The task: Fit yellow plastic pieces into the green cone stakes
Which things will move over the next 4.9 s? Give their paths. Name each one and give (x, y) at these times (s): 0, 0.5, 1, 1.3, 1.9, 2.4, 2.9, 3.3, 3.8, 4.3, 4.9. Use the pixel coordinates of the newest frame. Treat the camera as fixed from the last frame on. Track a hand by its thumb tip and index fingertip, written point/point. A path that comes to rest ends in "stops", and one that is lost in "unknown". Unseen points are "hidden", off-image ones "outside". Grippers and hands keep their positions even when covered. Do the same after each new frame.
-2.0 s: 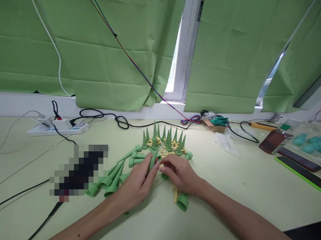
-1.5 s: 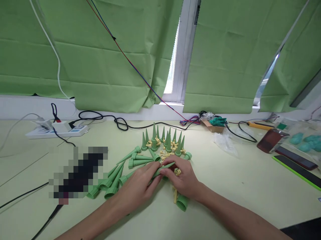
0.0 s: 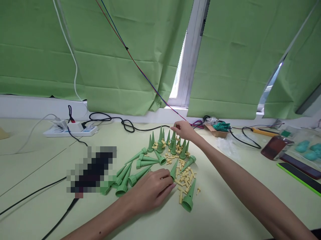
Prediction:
green cone stake: (160, 158) (160, 158) (160, 158) (160, 158) (159, 158) (160, 157) (165, 159) (168, 158) (169, 158) (168, 158) (168, 156)
green cone stake: (108, 187) (108, 187) (108, 187) (108, 187) (108, 187) (108, 187) (108, 187) (115, 181) (125, 175) (133, 169) (132, 172)
green cone stake: (124, 183) (124, 183) (124, 183) (124, 183) (124, 183) (124, 183) (123, 186) (123, 188) (129, 186) (135, 179) (137, 173)
green cone stake: hidden hidden hidden hidden hidden hidden (138, 200) (138, 200) (142, 199) (145, 200) (152, 204)
left hand: (173, 183)/(170, 191) (174, 184)/(170, 193) (173, 184)/(169, 193) (173, 185)/(169, 193) (174, 186)/(167, 194) (172, 183)/(168, 191) (164, 160)/(161, 168) (135, 164)/(135, 159) (146, 157)/(144, 157) (135, 156)/(135, 160) (156, 145)/(154, 153)
right hand: (171, 127)/(175, 132) (176, 123)/(177, 119) (172, 154)/(167, 149) (170, 155)/(167, 150) (164, 158)/(161, 155) (162, 160)/(161, 156) (168, 164)/(165, 160) (173, 168)/(171, 160) (174, 169)/(173, 161) (174, 168)/(173, 161) (173, 167)/(172, 158)

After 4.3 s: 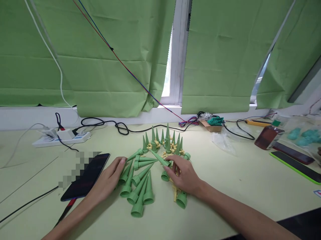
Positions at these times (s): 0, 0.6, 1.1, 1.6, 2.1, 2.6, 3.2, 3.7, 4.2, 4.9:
green cone stake: (160, 159) (158, 157) (153, 156) (158, 158) (158, 160) (158, 161) (157, 161) (156, 160) (154, 157) (156, 159)
yellow plastic valve piece: hidden hidden hidden hidden hidden hidden hidden (167, 153) (163, 159) (162, 158)
green cone stake: (125, 173) (124, 177) (122, 180) stops
green cone stake: (127, 183) (129, 177) (130, 171) stops
left hand: (127, 160)/(128, 164) (146, 147)/(145, 155) (158, 154)/(154, 162) (162, 162)/(157, 169) (162, 161)/(154, 169) (162, 163)/(158, 167) (162, 160)/(156, 167) (162, 159)/(157, 164) (160, 157)/(155, 163) (161, 160)/(154, 167)
right hand: (167, 168)/(165, 162) (165, 167)/(163, 159) (163, 164)/(160, 158) (168, 158)/(164, 157) (173, 157)/(165, 155) (172, 158)/(166, 156) (173, 159)/(168, 158) (175, 158)/(168, 157) (171, 162)/(162, 159) (166, 162)/(159, 164)

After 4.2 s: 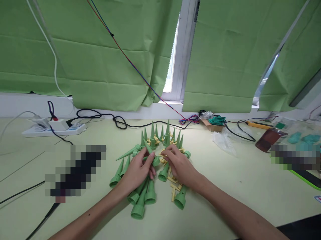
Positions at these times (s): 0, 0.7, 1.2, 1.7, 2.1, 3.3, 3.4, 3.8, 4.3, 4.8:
left hand: (158, 154)/(153, 159) (159, 158)/(152, 164) (160, 156)/(155, 163) (162, 159)/(158, 161) (163, 162)/(160, 163) (163, 161)/(159, 162) (163, 160)/(161, 160) (161, 156)/(160, 157) (162, 160)/(160, 159) (164, 164)/(161, 162)
right hand: (170, 159)/(161, 156) (165, 160)/(157, 161) (164, 161)/(158, 157) (164, 160)/(159, 155) (164, 161)/(158, 158) (164, 158)/(158, 159) (164, 158)/(158, 158) (162, 161)/(159, 157) (163, 159)/(163, 165) (164, 158)/(172, 167)

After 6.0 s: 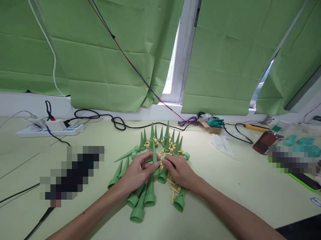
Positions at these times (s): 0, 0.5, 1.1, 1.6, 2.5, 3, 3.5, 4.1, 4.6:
green cone stake: (155, 159) (155, 159) (156, 160) (156, 161) (156, 160) (161, 163) (161, 167) (161, 164) (164, 159)
yellow plastic valve piece: (161, 163) (162, 162) (161, 164) (161, 164) (163, 159) (166, 157) (165, 158) (166, 157) (170, 156)
left hand: (161, 165)/(160, 162) (162, 163)/(160, 161) (164, 164)/(160, 163) (162, 159)/(158, 162) (157, 153)/(159, 154) (160, 154)/(160, 155) (162, 161)/(159, 154) (160, 156)/(158, 153) (159, 154)/(161, 176)
right hand: (163, 160)/(169, 170) (161, 164)/(161, 166) (163, 161)/(165, 170) (163, 162)/(166, 170) (165, 158)/(174, 167) (168, 155)/(171, 163) (167, 156)/(170, 165) (168, 155)/(174, 165) (172, 153)/(173, 163)

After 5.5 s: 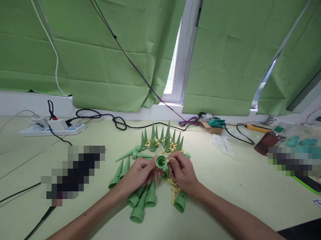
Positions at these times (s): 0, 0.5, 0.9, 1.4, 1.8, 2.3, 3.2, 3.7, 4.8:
green cone stake: (161, 162) (161, 164) (161, 164) (160, 160) (163, 155) (161, 162) (163, 163) (162, 161) (163, 164)
left hand: (161, 158)/(160, 179) (163, 159)/(161, 169) (164, 164)/(163, 163) (164, 162)/(162, 158) (159, 155)/(158, 154) (161, 155)/(160, 157) (162, 159)/(158, 156) (159, 154)/(162, 178) (166, 166)/(162, 169)

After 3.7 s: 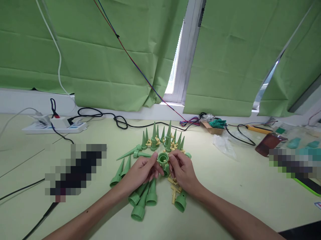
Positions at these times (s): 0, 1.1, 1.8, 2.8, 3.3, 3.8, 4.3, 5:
yellow plastic valve piece: (169, 159) (168, 159) (167, 163) (163, 162) (163, 162) (163, 163) (163, 163) (162, 167)
left hand: (160, 153)/(163, 177) (167, 165)/(163, 168) (166, 170)/(163, 165) (163, 159)/(162, 161) (163, 159)/(160, 162) (164, 161)/(161, 162) (162, 161)/(163, 162) (162, 161)/(160, 169)
right hand: (170, 154)/(169, 163) (169, 156)/(173, 167) (166, 158)/(174, 169) (165, 158)/(170, 167) (165, 162)/(167, 169) (165, 162)/(166, 170) (165, 162)/(168, 170) (159, 171)/(166, 174)

